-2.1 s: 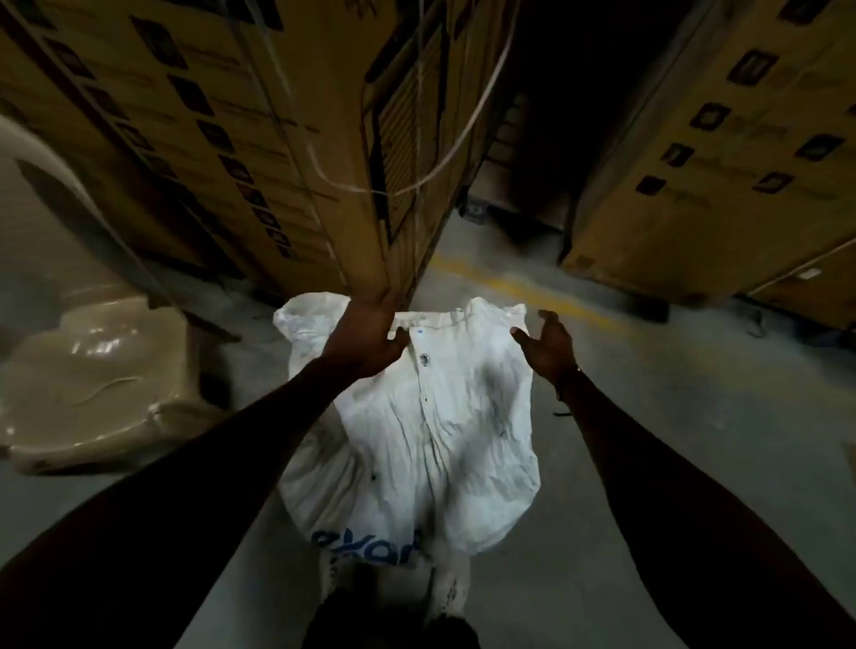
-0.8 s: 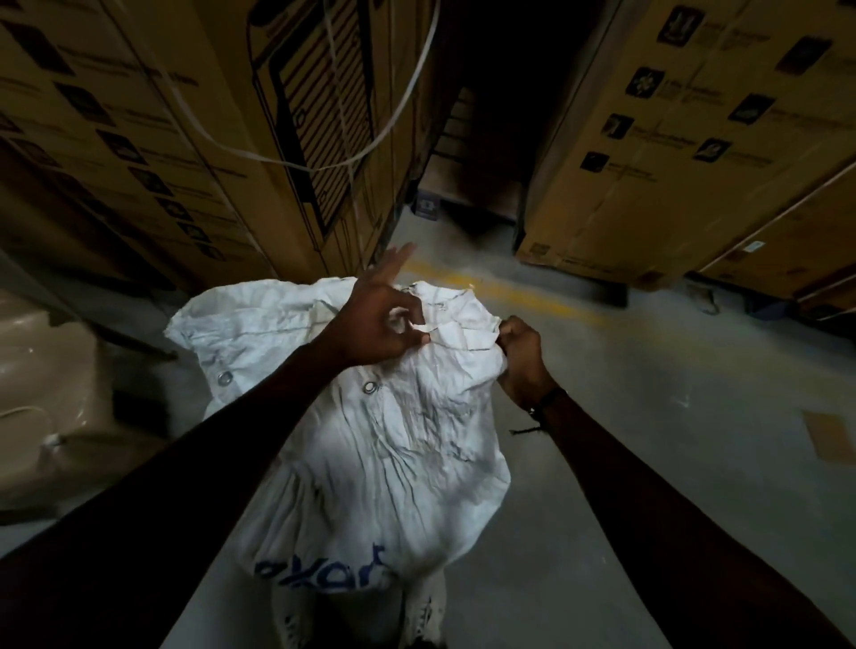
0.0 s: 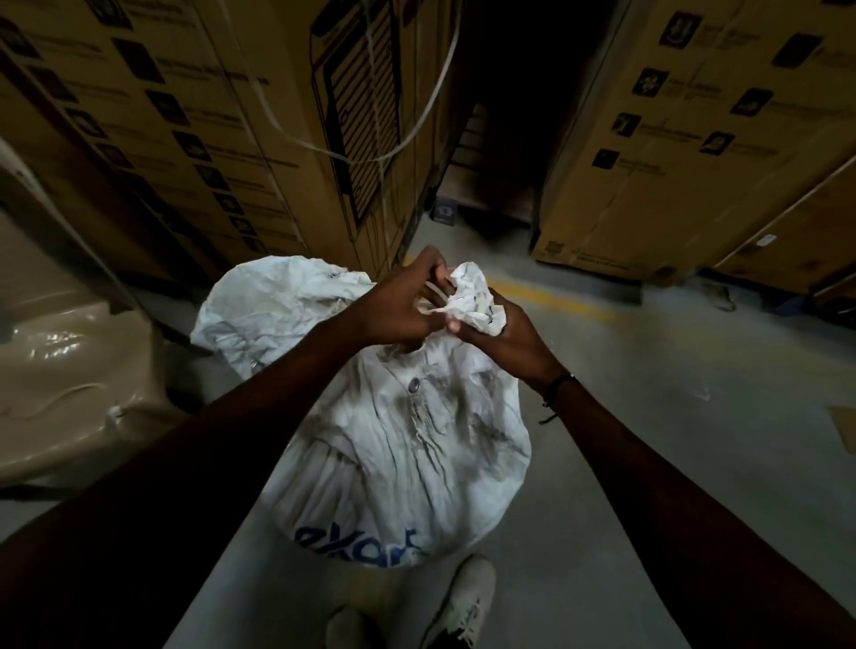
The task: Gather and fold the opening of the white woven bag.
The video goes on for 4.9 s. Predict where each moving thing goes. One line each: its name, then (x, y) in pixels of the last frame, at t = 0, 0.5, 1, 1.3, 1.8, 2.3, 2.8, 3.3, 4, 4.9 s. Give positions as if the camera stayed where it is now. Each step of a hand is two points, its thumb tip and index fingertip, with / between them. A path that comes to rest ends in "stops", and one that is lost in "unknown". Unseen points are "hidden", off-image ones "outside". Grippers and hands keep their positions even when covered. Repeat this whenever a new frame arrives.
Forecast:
white woven bag with blue print: (395, 418) (395, 408) (394, 397) (394, 398) (385, 405) (379, 407) (372, 416) (377, 412) (372, 403) (375, 410)
left hand: (453, 322)/(440, 284) (414, 373)/(411, 331) (433, 316)/(421, 314) (428, 315)/(417, 312) (419, 330)/(405, 290) (379, 320)/(380, 302) (385, 315)/(373, 289) (382, 363)/(363, 330) (330, 309)/(327, 304) (366, 325)/(371, 308)
right hand: (448, 322)/(456, 294) (462, 302)/(456, 286) (446, 303)/(454, 282) (441, 317)/(451, 296) (423, 333)/(430, 301) (430, 322)/(434, 299) (402, 333)/(406, 307) (401, 323)/(408, 299) (414, 346)/(405, 322) (434, 383)/(410, 351)

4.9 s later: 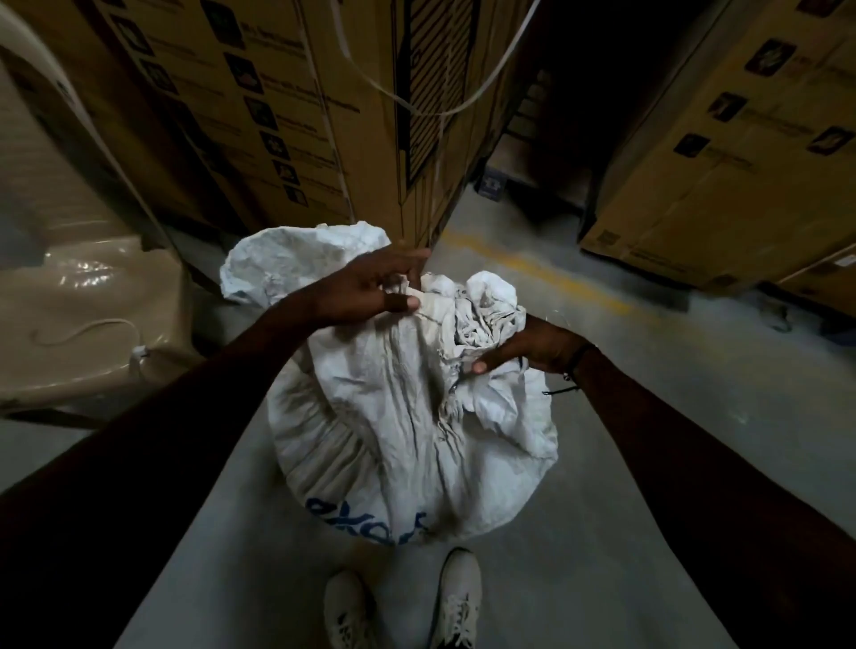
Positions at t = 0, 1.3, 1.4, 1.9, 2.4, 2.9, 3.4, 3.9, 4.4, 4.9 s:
white woven bag with blue print: (408, 391) (397, 401) (395, 404) (393, 402) (387, 413) (395, 414) (393, 412) (403, 410) (403, 401) (404, 399)
left hand: (417, 300)/(423, 281) (387, 309)/(377, 279) (389, 301)/(387, 252) (356, 331)/(339, 276) (372, 318)/(359, 261) (329, 353)/(320, 271) (380, 323)/(365, 279) (458, 319)/(432, 279) (459, 268)/(422, 260) (421, 329)/(403, 229)
right hand: (481, 373)/(458, 334) (421, 340)/(432, 279) (408, 342)/(414, 287) (426, 306)/(443, 267) (388, 341)/(392, 294) (418, 325)/(423, 306) (403, 317)/(407, 291) (441, 258)/(394, 282) (400, 361)/(457, 311) (416, 345)/(422, 308)

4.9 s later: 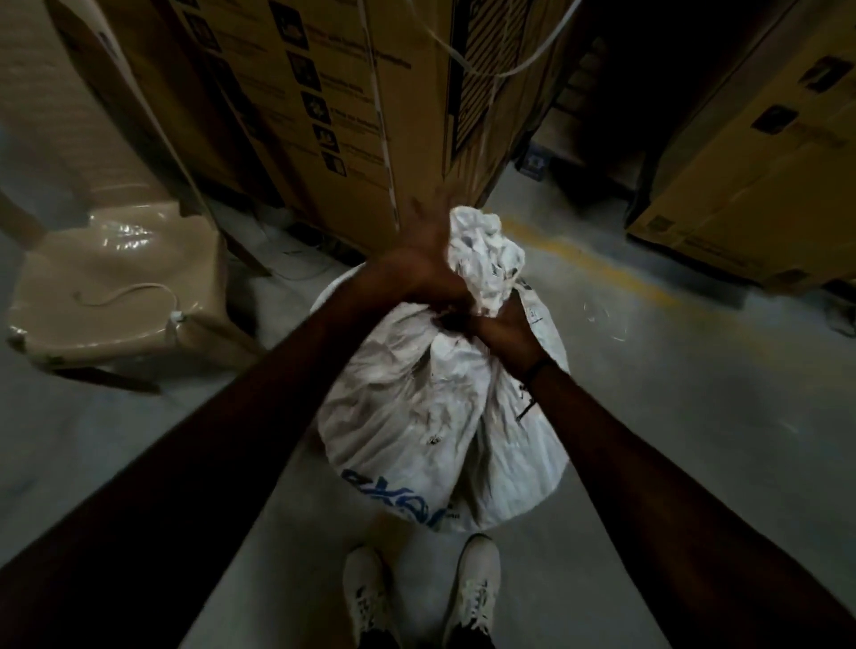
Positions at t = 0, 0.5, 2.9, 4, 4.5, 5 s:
left hand: (469, 307)/(455, 197) (467, 262)/(434, 256) (433, 353)/(387, 276) (473, 369)/(413, 312) (462, 357)/(420, 323) (455, 348)/(428, 329)
right hand: (458, 325)/(465, 286) (442, 356)/(470, 279) (431, 352)/(446, 314) (445, 318)/(462, 309) (427, 325)/(423, 304) (425, 330)/(421, 306)

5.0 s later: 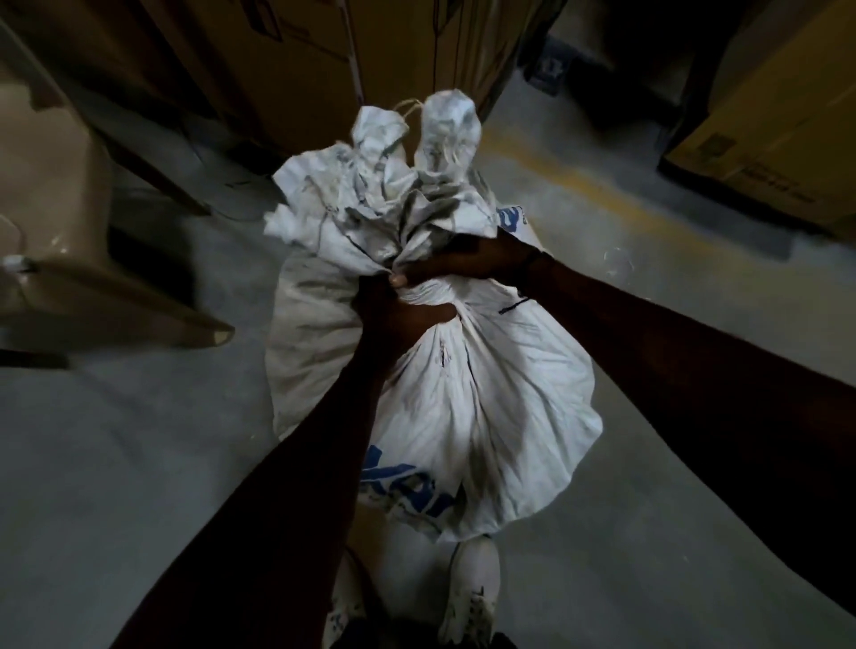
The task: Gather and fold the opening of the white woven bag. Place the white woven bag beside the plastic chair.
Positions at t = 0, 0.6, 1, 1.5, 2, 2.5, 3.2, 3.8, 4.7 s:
white zip tie: (12, 257) (12, 257) (12, 257) (12, 257) (12, 257) (22, 248) outside hidden outside
left hand: (452, 313)/(412, 285) (345, 410)/(303, 353) outside unknown
right hand: (405, 286)/(400, 248) (406, 415)/(431, 377) outside unknown

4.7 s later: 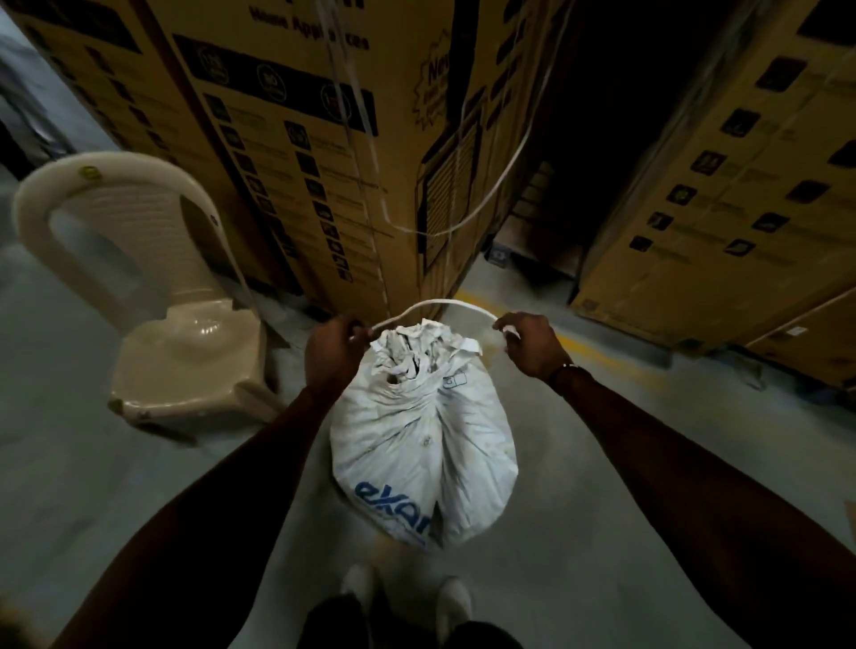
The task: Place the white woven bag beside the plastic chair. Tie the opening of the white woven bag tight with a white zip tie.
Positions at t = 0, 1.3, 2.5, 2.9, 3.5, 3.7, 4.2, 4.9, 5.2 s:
white woven bag with blue print: (424, 435) (424, 435) (420, 434) (421, 434) (413, 449) (415, 450) stops
white zip tie: (439, 301) (390, 342) hidden hidden hidden hidden (439, 414) stops
left hand: (366, 328)/(365, 333) (377, 351)/(374, 352) (365, 421)/(374, 419) unknown
right hand: (511, 333)/(504, 334) (476, 366)/(472, 355) (403, 434)/(440, 427) (409, 422)/(439, 422) (402, 409)/(419, 405) (410, 408)/(427, 408) (435, 406)/(431, 414) (434, 418)/(431, 421) (441, 419)/(434, 412)

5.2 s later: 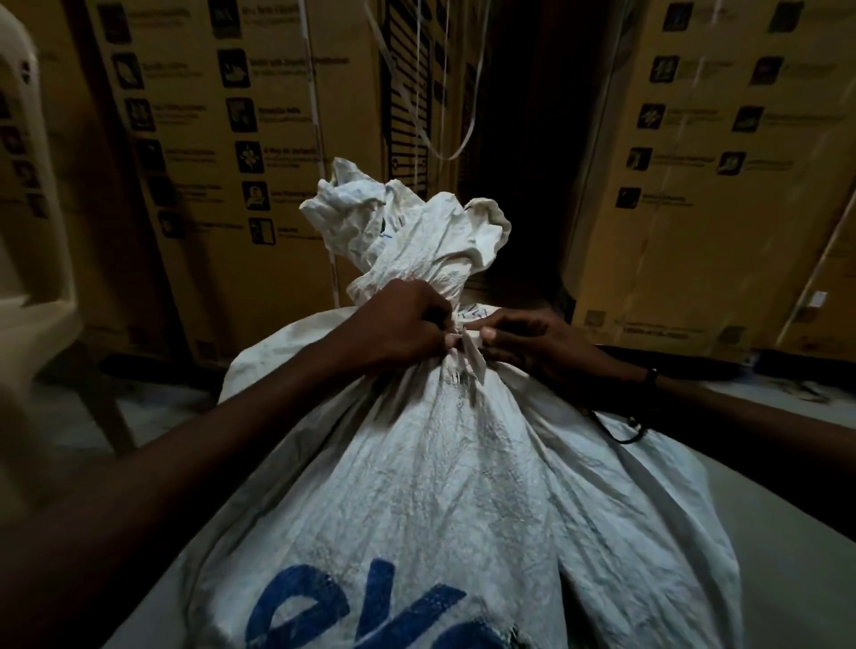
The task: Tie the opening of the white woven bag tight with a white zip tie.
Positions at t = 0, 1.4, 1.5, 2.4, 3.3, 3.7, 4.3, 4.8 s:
white zip tie: (465, 340) (465, 333) (463, 332) (457, 333) (450, 330) (427, 331) (433, 325) (439, 326)
left hand: (453, 340)/(440, 345) (461, 329)/(445, 337) (455, 328)/(441, 338) (440, 337)/(443, 289) (442, 333)/(441, 312) (367, 321)/(384, 313) (393, 326)/(400, 320) (414, 328)/(401, 315)
right hand: (489, 339)/(468, 329) (484, 328)/(464, 319) (482, 326)/(464, 317) (488, 326)/(466, 305) (469, 333)/(466, 331) (470, 326)/(469, 337) (470, 322)/(461, 318) (461, 329)/(459, 324)

